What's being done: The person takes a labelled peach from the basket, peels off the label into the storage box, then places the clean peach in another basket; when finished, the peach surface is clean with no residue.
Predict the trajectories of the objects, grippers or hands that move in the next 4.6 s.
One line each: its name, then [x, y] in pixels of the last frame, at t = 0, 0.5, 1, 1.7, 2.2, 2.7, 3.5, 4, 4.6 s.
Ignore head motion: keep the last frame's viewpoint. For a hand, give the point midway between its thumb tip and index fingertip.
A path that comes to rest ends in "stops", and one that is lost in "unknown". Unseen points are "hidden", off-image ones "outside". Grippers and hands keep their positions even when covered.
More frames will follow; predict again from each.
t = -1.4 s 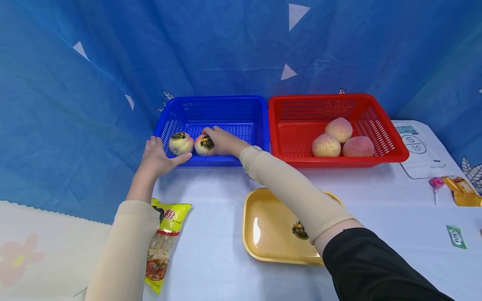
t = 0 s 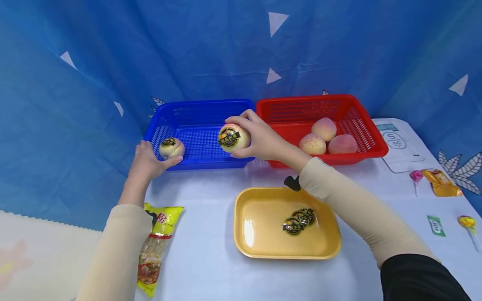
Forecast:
pale yellow-pink peach: [234, 139] [257, 143] [263, 150] [277, 153] [287, 154] [310, 150] [316, 142] [308, 122] [295, 128]
round black and gold label: [229, 138] [252, 144] [258, 152] [273, 157] [284, 168] [297, 224] [291, 226] stops
left hand: [161, 147] [219, 140] [251, 151] [267, 157] [277, 170] [295, 225] [288, 198] [269, 146] unknown
right hand: [226, 138] [251, 143] [257, 149] [271, 153] [282, 155] [305, 150] [313, 141] [305, 120] [292, 125]

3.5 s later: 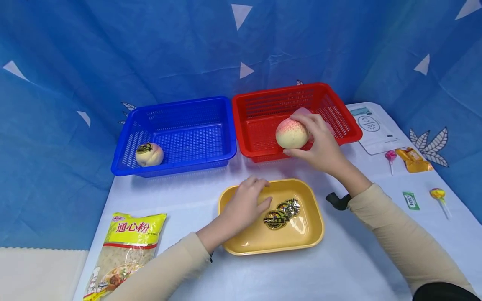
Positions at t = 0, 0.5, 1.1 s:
pale yellow-pink peach: [291, 135] [283, 115] [272, 121]
left hand: [270, 193] [246, 142] unknown
right hand: [288, 134] [280, 112] [270, 119]

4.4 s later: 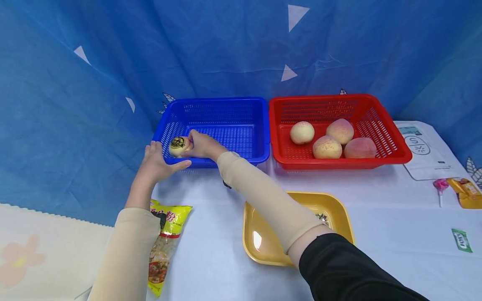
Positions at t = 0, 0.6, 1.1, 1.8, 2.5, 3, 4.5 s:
yellow-pink peach: [181, 147] [182, 148] [185, 149] [197, 144] [243, 138] [263, 145] [302, 151]
round black and gold label: [178, 143] [179, 146] [185, 146] [195, 141] [242, 139] [260, 149] [292, 187]
right hand: [182, 147] [180, 148] [183, 147] [193, 144] [239, 136] [260, 142] [301, 150]

